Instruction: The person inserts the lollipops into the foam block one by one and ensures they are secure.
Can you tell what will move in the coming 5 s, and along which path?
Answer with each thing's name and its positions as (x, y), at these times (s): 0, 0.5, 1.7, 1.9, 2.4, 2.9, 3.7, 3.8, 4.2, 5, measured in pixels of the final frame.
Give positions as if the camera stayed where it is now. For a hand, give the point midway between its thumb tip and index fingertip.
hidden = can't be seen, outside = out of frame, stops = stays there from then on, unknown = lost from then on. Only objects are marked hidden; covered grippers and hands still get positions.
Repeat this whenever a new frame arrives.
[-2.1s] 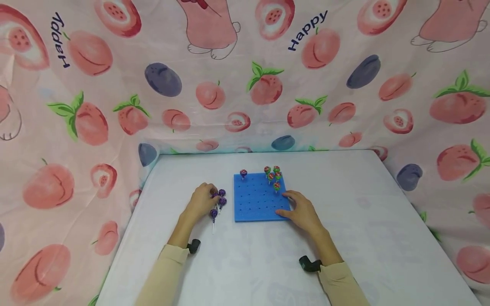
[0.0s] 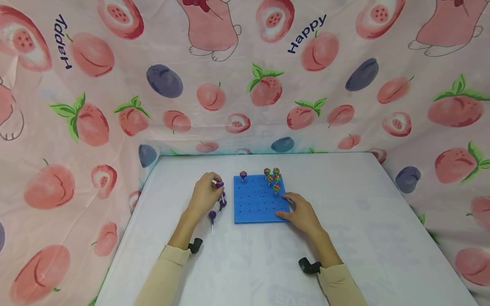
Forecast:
purple lollipop: (220, 184) (226, 181) (243, 179) (245, 179) (248, 177) (250, 175) (253, 174) stops
left hand: (224, 184) (230, 182) (247, 180) (249, 181) (252, 179) (255, 177) stops

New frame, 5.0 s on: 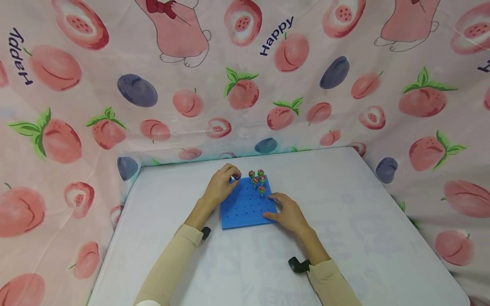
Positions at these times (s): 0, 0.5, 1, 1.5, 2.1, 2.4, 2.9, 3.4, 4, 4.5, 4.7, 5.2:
purple lollipop: hidden hidden hidden hidden hidden hidden hidden hidden (206, 195) (202, 191) (202, 189) (203, 185)
left hand: (241, 178) (240, 179) (242, 179) (242, 179) (230, 175) (224, 180) (214, 194) (211, 199) (208, 199) (207, 195) (208, 192) (210, 188)

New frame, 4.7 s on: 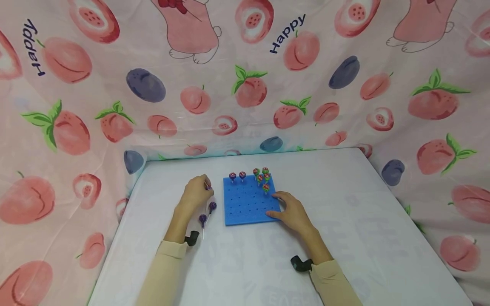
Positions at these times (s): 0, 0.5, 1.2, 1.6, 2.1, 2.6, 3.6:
purple lollipop: (207, 185) (209, 182) (212, 180) (215, 177) (220, 176) (227, 179) (234, 180)
left hand: (213, 189) (215, 185) (218, 180) (219, 177) (223, 177) (230, 179) (238, 181)

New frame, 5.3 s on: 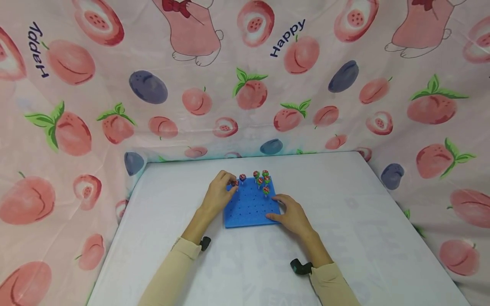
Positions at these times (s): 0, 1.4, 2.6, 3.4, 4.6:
left hand: (238, 184) (240, 186) (223, 194) (218, 206) (219, 201)

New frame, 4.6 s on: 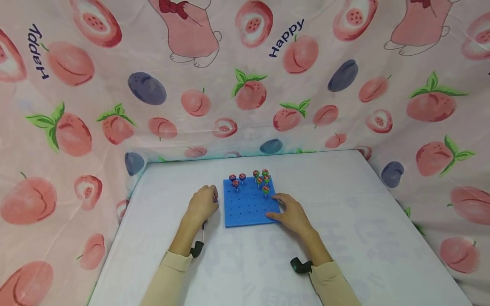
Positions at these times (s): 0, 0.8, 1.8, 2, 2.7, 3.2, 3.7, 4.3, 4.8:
purple lollipop: (215, 199) (216, 190) (221, 182) (222, 181) (225, 183) stops
left hand: (218, 201) (219, 191) (225, 182) (226, 182) (229, 183) (229, 183) (230, 185) (232, 183) (219, 189)

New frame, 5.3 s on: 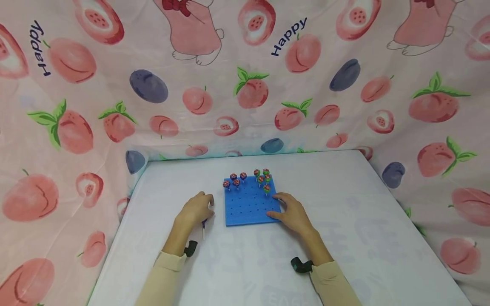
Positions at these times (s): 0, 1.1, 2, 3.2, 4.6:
purple lollipop: (204, 219) (207, 208) (217, 191) (227, 186) (236, 188)
left hand: (214, 209) (210, 213) (223, 192) (233, 187) (243, 189)

